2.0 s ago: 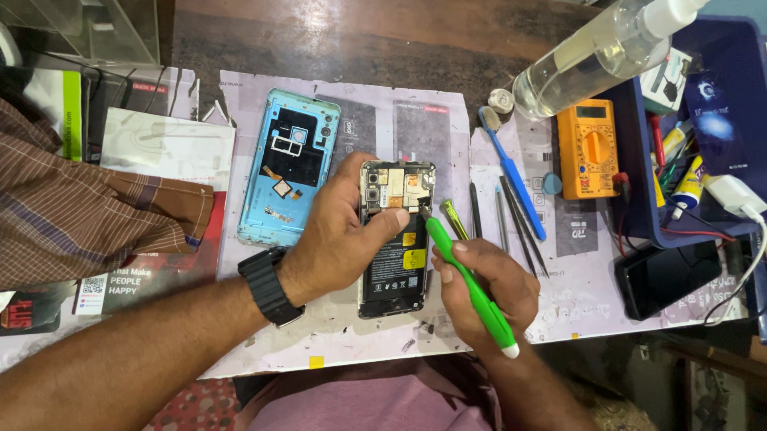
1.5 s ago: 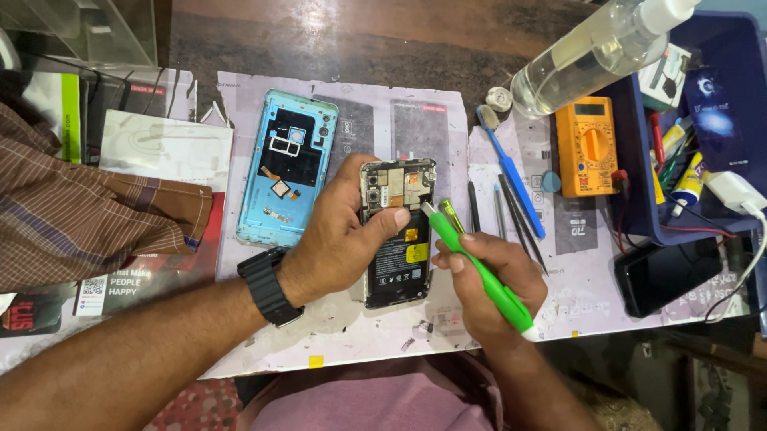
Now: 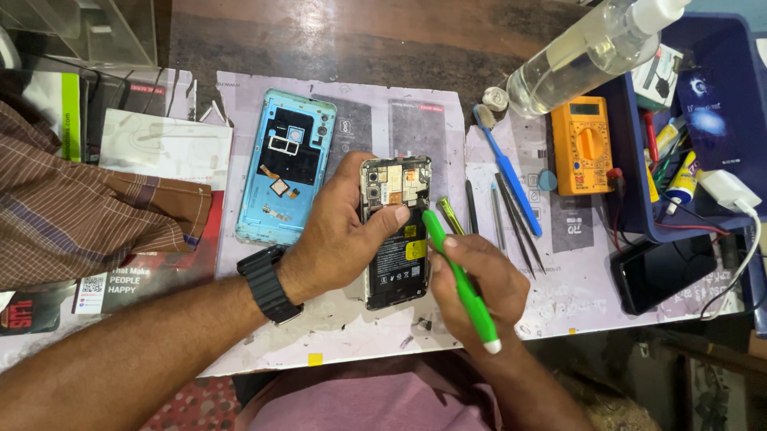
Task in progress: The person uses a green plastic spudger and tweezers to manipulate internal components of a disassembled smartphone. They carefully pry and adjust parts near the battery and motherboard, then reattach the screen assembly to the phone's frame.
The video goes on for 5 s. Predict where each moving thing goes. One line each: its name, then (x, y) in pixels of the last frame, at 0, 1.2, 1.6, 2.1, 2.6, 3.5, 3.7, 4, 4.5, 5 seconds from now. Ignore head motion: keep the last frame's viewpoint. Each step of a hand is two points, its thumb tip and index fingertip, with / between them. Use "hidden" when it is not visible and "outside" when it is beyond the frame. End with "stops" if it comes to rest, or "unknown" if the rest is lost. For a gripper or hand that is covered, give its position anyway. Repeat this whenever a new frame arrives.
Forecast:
green plastic spudger: (460, 277) (485, 254) (494, 257) (493, 257) (506, 252) (492, 213) (490, 213) (493, 214) (501, 254) (485, 243)
left hand: (405, 210)/(390, 180) (401, 202)/(394, 183) (400, 209)/(393, 186) (402, 218)/(391, 186) (402, 219)/(393, 185) (397, 235)/(407, 181) (397, 237)/(411, 183) (399, 232)/(411, 184) (398, 226)/(408, 173) (398, 224)/(421, 168)
right hand: (439, 253)/(448, 244) (469, 254)/(470, 231) (479, 255)/(481, 232) (475, 256)/(485, 229) (488, 253)/(494, 221) (438, 222)/(470, 180) (438, 221)/(467, 181) (445, 216)/(474, 179) (480, 253)/(496, 225) (460, 237)/(466, 216)

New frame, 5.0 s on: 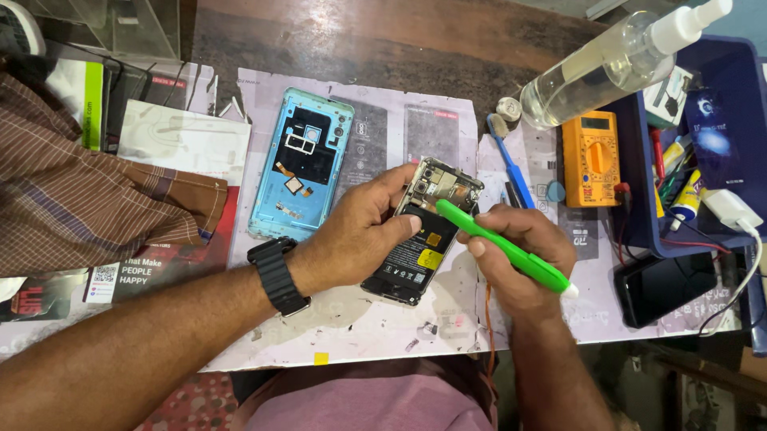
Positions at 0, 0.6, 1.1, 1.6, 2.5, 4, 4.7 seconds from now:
green plastic spudger: (500, 245) (501, 238) (505, 226) (504, 219) (503, 223) hidden (592, 421)
left hand: (415, 224)/(439, 170) (415, 225)/(437, 171) (415, 225)/(438, 174) (416, 227)/(440, 176) (413, 224)/(441, 183) (403, 204)/(429, 187) (406, 206)/(429, 189)
right hand: (475, 239)/(482, 218) (476, 236)/(478, 217) (486, 225)/(484, 208) (496, 215)/(483, 203) (491, 224)/(484, 207) (476, 389)/(460, 346) (470, 408)/(460, 353)

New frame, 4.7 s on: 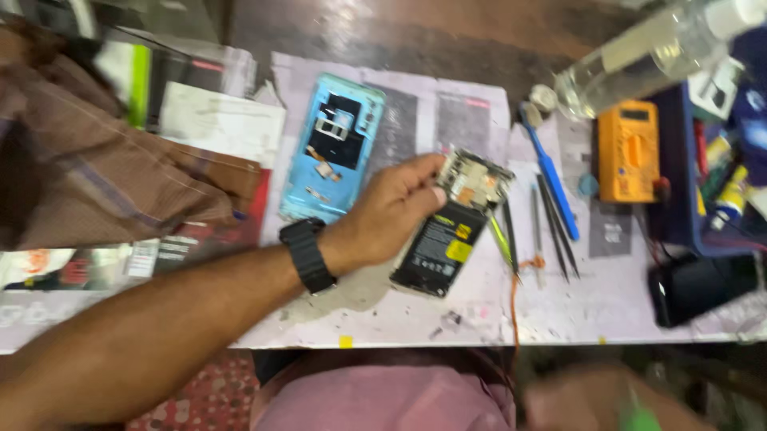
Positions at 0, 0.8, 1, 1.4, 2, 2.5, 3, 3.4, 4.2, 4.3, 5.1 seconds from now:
opened smartphone with exposed battery: (453, 223) (462, 224) (462, 224) (455, 215) (440, 189) (441, 189) (443, 189) (443, 188) (440, 190) (441, 190) (463, 176)
green plastic spudger: (638, 418) (549, 291) (542, 291) (566, 273) (550, 241) (546, 238) (545, 239) (544, 240) (534, 240) (531, 241) (528, 216)
left hand: (444, 198)/(468, 182) (443, 216)/(476, 179) (444, 215)/(475, 178) (435, 205)/(463, 171) (421, 179)/(438, 153) (421, 178)/(439, 152) (423, 179)/(441, 153) (421, 180)/(439, 154) (419, 179)/(433, 140) (421, 181)/(435, 138) (437, 171)/(447, 125)
right hand: (508, 397)/(499, 343) (525, 269)/(535, 261) (522, 272)/(526, 263) (547, 250)/(559, 238) (531, 223)/(533, 214) (531, 221)/(526, 213) (529, 219)/(526, 216) (530, 221)/(523, 214) (530, 230)/(513, 222) (532, 218)/(509, 220) (473, 262)/(471, 228)

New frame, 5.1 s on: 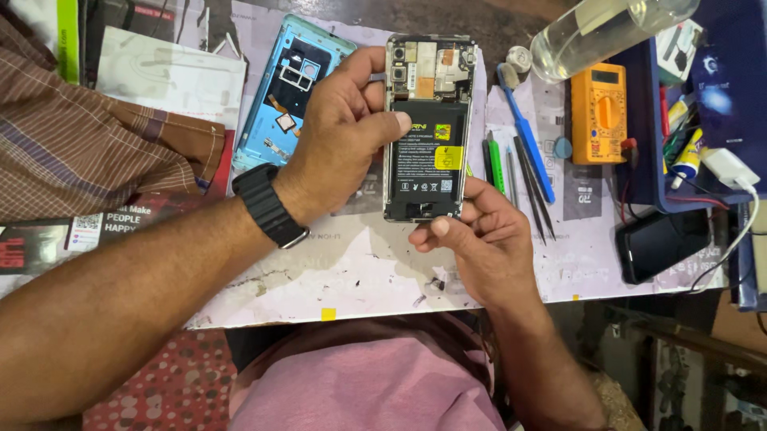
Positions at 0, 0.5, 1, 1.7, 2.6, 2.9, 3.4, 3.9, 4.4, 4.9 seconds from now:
left hand: (403, 122)/(412, 72) (409, 127)/(427, 62) (408, 128)/(426, 60) (408, 128)/(427, 59) (408, 130)/(429, 61) (408, 130)/(430, 63) (408, 129)/(430, 65) (404, 128)/(427, 73) (407, 129)/(432, 68) (406, 135)/(432, 65)
right hand: (440, 220)/(438, 185) (435, 228)/(440, 183) (434, 227)/(438, 185) (435, 230)/(440, 188) (434, 229)/(438, 189) (434, 228)/(437, 188) (435, 235)/(440, 186) (461, 233)/(443, 181) (456, 230)/(437, 187) (453, 231)/(436, 188)

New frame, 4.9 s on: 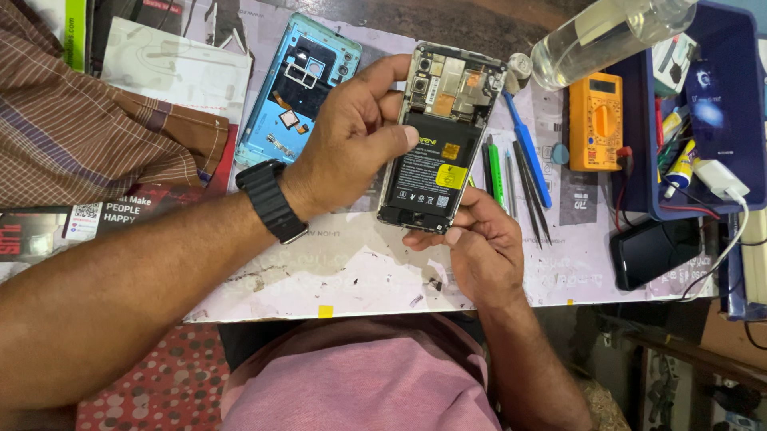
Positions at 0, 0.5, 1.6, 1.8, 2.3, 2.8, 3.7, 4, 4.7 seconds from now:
opened smartphone with exposed battery: (441, 138) (442, 140) (430, 136) (427, 140) (434, 151) (432, 151) (428, 148) stops
left hand: (410, 137)/(437, 70) (411, 140)/(439, 72) (412, 128)/(441, 113) (409, 128)/(441, 112) (423, 158)/(458, 132) (424, 168)/(459, 138) (416, 155)/(450, 135) (412, 147)/(446, 128) (412, 150)/(445, 136)
right hand: (453, 234)/(438, 191) (453, 232)/(437, 191) (436, 214)/(446, 182) (429, 204)/(449, 182) (425, 192)/(439, 172) (435, 188)/(450, 192) (439, 184)/(437, 181) (438, 184)/(449, 172) (421, 184)/(446, 168)

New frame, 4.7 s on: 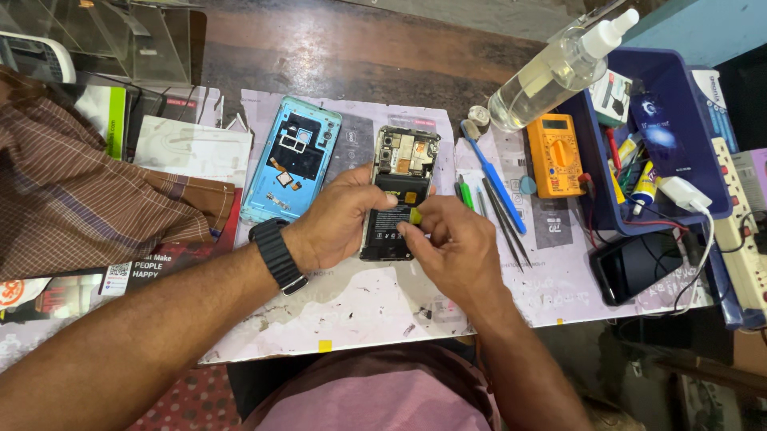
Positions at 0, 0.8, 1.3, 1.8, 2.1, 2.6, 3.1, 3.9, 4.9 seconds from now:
opened smartphone with exposed battery: (400, 194) (401, 197) (400, 197) (398, 199) (399, 196) (413, 192) (436, 205) (429, 221) (428, 223)
left hand: (390, 200)/(417, 186) (392, 207)/(418, 186) (390, 199)/(411, 183) (388, 179)/(408, 187) (385, 175)/(406, 174) (394, 174)/(419, 150) (409, 183)/(403, 150) (405, 208)/(397, 175) (405, 213)/(397, 173)
right hand: (403, 227)/(421, 211) (414, 223)/(422, 231) (419, 217)/(422, 190) (414, 218)/(419, 182) (379, 250)/(416, 180) (403, 259)/(427, 175) (480, 238)/(415, 204) (443, 277)/(419, 205) (452, 271)/(416, 208)

